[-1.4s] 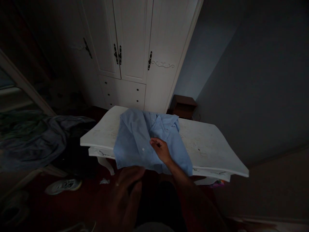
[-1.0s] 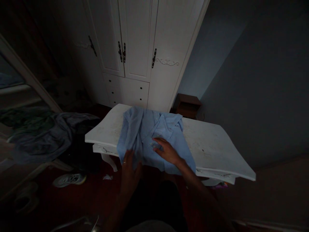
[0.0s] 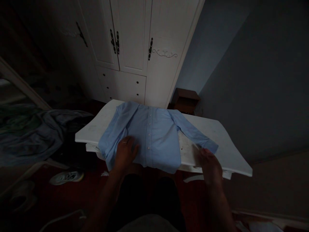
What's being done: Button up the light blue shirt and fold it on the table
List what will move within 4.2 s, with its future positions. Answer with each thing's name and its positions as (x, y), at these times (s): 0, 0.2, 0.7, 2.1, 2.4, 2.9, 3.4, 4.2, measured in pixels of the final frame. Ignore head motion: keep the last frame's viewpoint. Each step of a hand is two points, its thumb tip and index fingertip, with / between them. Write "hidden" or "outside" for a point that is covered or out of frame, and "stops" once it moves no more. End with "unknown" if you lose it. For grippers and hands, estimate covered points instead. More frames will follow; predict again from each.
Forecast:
left hand: (139, 145)/(137, 140) (144, 146)/(145, 143) (145, 143)/(146, 142) (151, 146)/(153, 146) (152, 145)/(153, 147) (154, 145)/(154, 142) (152, 143)/(152, 143) (156, 147)/(154, 143)
right hand: (207, 154)/(205, 151) (175, 155)/(172, 152) (148, 149)/(148, 150) (151, 144)/(152, 142) (153, 146)/(152, 145) (156, 142)/(154, 141) (151, 143)/(151, 140) (156, 143)/(155, 140)

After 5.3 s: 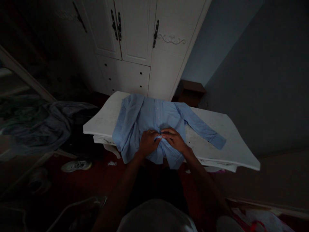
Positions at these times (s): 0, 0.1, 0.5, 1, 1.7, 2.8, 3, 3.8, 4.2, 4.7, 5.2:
light blue shirt: (157, 128) (157, 129) (157, 128) (155, 128) (156, 128) (156, 128) (156, 127) (156, 128) (156, 128) (156, 128) (157, 136)
left hand: (161, 138)/(161, 137) (161, 138)/(161, 137) (161, 138)/(161, 136) (161, 137)/(161, 137) (162, 137)/(162, 137) (161, 138)/(162, 137) (161, 137)/(161, 137) (160, 138)/(161, 138) (160, 138)/(161, 138) (153, 144)/(155, 144) (157, 158)/(156, 153)
right hand: (164, 137)/(159, 137) (164, 137)/(159, 137) (163, 136)/(159, 136) (161, 138)/(158, 136) (163, 136)/(160, 137) (163, 136)/(161, 136) (163, 136)/(161, 136) (162, 137)/(160, 137) (163, 137)/(160, 137) (170, 136)/(167, 137) (167, 158)/(164, 160)

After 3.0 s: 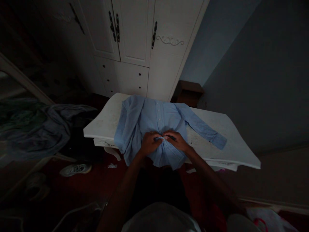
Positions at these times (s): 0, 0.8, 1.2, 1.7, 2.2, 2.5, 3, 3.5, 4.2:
light blue shirt: (158, 129) (158, 129) (158, 129) (158, 129) (160, 138) (160, 135) stops
left hand: (163, 139)/(163, 138) (162, 140)/(163, 139) (162, 140)/(163, 139) (155, 146)/(157, 146) (160, 160)/(159, 155) (163, 153)/(160, 143) (160, 151)/(163, 142) (166, 146)/(166, 142) (163, 141)/(162, 140)
right hand: (165, 137)/(163, 138) (165, 139)/(162, 139) (165, 138)/(163, 139) (172, 137)/(169, 138) (171, 160)/(168, 162) (169, 147)/(168, 146) (163, 149)/(161, 150) (168, 142)/(165, 142) (165, 140)/(160, 140)

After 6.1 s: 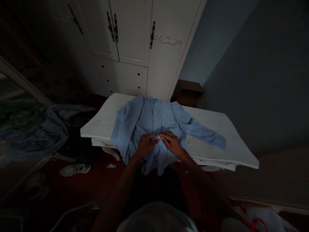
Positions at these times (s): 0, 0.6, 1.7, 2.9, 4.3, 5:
left hand: (159, 139)/(159, 138) (158, 139)/(160, 138) (158, 139)/(159, 137) (158, 139)/(159, 137) (157, 139)/(156, 135) (156, 139)/(153, 137)

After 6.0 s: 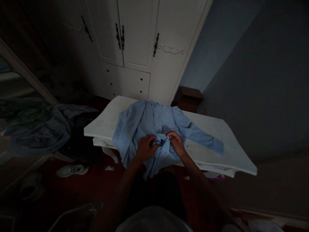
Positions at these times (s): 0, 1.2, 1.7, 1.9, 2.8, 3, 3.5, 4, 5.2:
left hand: (156, 143)/(157, 139) (159, 137)/(160, 136) (158, 137)/(159, 136) (159, 136)/(159, 136) (159, 135)/(158, 133) (158, 136)/(158, 134) (159, 135)/(158, 133) (159, 136)/(159, 134) (155, 132)/(154, 132)
right hand: (169, 137)/(167, 137) (161, 136)/(160, 137) (161, 136)/(161, 140) (161, 136)/(160, 139) (160, 135)/(156, 132) (160, 135)/(159, 135) (160, 135)/(157, 134) (160, 135)/(159, 136) (164, 130)/(163, 130)

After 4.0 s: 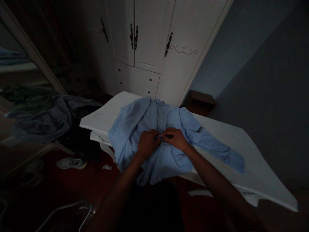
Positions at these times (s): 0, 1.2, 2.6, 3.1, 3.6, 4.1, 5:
light blue shirt: (159, 137) (160, 138) (163, 141) stops
left hand: (160, 138)/(161, 135) (156, 132)/(156, 132) (164, 138)/(163, 130) (161, 136)/(161, 130) (165, 140)/(160, 135) (162, 138)/(162, 134) (161, 136)/(160, 139)
right hand: (162, 136)/(161, 137) (167, 131)/(166, 131) (163, 142)/(164, 137) (161, 143)/(163, 140) (165, 136)/(166, 136) (164, 135)/(163, 137) (163, 136)/(160, 136)

